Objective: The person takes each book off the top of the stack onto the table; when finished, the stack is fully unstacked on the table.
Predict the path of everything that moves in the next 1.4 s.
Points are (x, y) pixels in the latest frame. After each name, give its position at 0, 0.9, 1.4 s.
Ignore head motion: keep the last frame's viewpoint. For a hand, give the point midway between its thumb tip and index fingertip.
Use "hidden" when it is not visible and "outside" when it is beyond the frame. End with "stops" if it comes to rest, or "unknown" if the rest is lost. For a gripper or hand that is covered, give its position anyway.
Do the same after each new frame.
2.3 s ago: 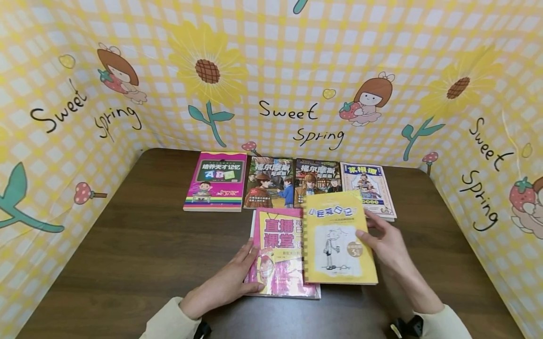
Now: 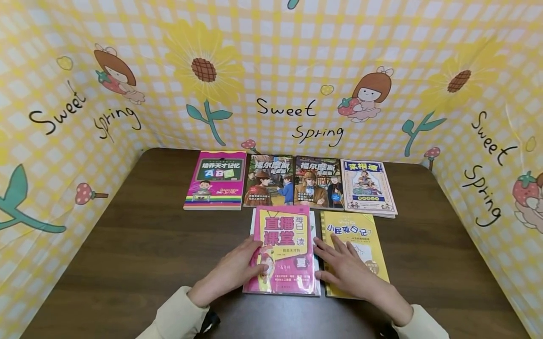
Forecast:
pink book with yellow title panel: (282, 250) (265, 234) (208, 250)
left hand: (257, 253) (238, 224) (180, 241)

